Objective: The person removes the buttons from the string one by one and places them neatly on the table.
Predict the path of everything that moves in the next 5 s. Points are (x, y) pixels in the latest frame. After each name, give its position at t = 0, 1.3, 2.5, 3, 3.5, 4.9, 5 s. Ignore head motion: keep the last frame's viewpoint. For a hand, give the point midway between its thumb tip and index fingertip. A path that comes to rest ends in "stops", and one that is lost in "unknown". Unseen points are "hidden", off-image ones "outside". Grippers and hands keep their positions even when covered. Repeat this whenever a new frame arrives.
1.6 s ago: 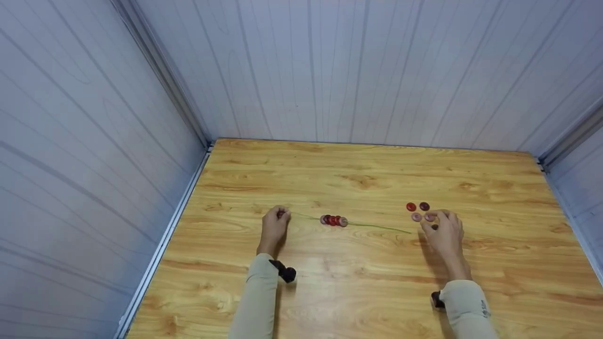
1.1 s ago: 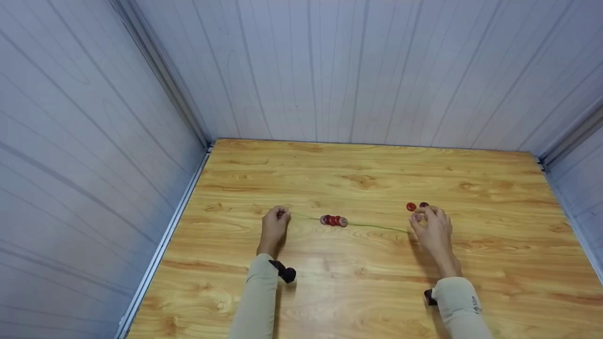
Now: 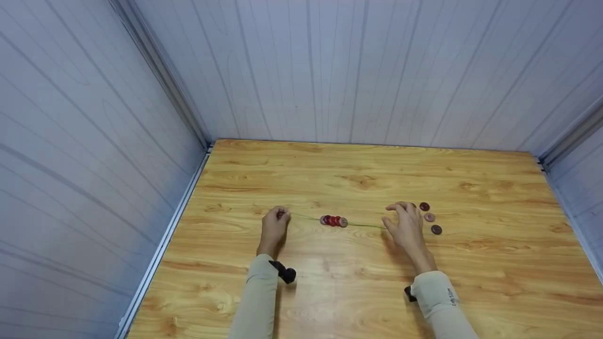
pink button: (343, 222) (343, 222) (344, 222) (343, 222) (347, 222) (361, 222) (362, 222)
green string: (351, 224) (350, 224) (316, 219) (316, 219) (317, 220) (349, 223) (349, 223)
right hand: (381, 212) (352, 218) (339, 220) (338, 220) (341, 220) (355, 220) (356, 220)

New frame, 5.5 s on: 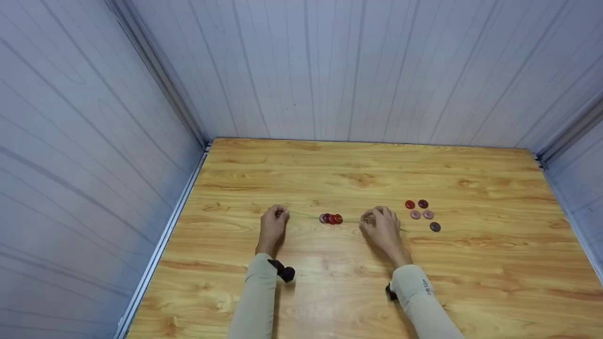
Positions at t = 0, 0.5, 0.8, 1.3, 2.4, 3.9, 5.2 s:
pink button: (365, 219) (368, 219) (371, 219) (375, 220) (386, 219) (401, 220) (415, 221)
right hand: (359, 218) (362, 218) (365, 218) (369, 218) (379, 219) (396, 220) (409, 220)

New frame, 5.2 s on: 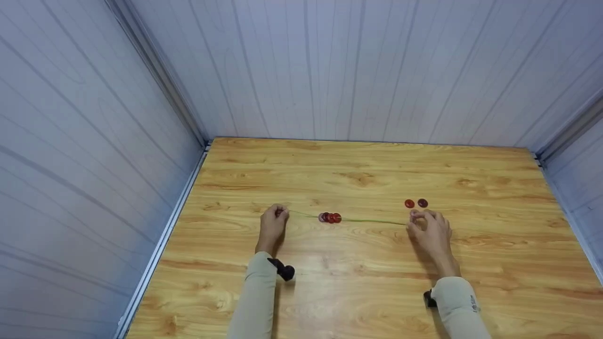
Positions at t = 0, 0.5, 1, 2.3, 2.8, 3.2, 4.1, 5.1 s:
right hand: (409, 219) (417, 220) (417, 218) (417, 216) (403, 213) (387, 210) (357, 213) (340, 214)

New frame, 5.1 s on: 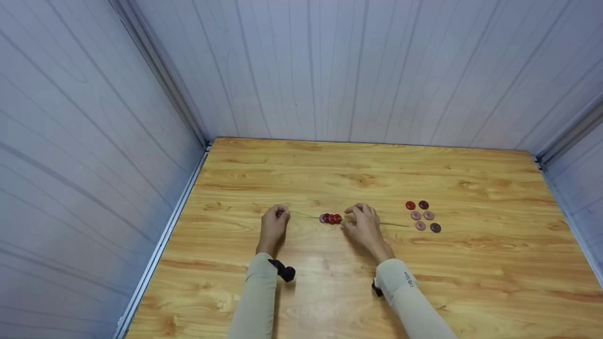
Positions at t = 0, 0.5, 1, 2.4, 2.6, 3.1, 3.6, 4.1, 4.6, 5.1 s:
red button: (337, 218) (338, 218) (338, 218) (350, 218) (354, 218) (361, 218) (370, 219) (376, 219) (382, 219) (387, 220)
green string: (345, 220) (315, 217) (315, 218) (342, 221) (345, 222) stops
right hand: (341, 215) (335, 217) (333, 217) (345, 217) (349, 217) (356, 217) (365, 218) (371, 219) (376, 219) (382, 220)

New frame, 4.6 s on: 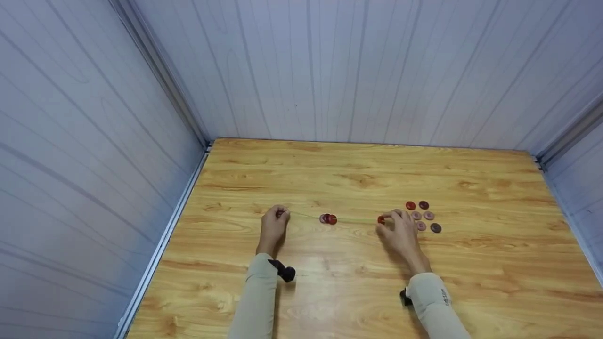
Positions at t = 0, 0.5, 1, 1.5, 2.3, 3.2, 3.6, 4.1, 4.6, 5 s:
red button: (382, 219) (387, 220) (393, 220) (400, 220) (409, 222) (414, 224) (421, 225) (432, 229) (441, 236) (441, 237)
right hand: (376, 219) (382, 220) (388, 221) (395, 220) (404, 221) (410, 223) (417, 225) (428, 228) (437, 233) (438, 235)

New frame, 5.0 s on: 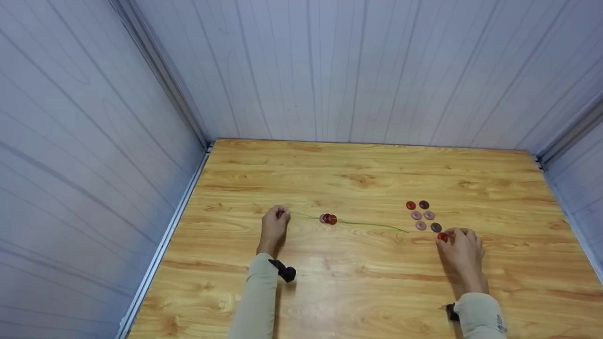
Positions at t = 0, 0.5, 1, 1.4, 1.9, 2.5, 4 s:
right hand: (438, 235) (438, 235) (438, 235) (438, 231) (433, 226) (413, 218) (356, 213)

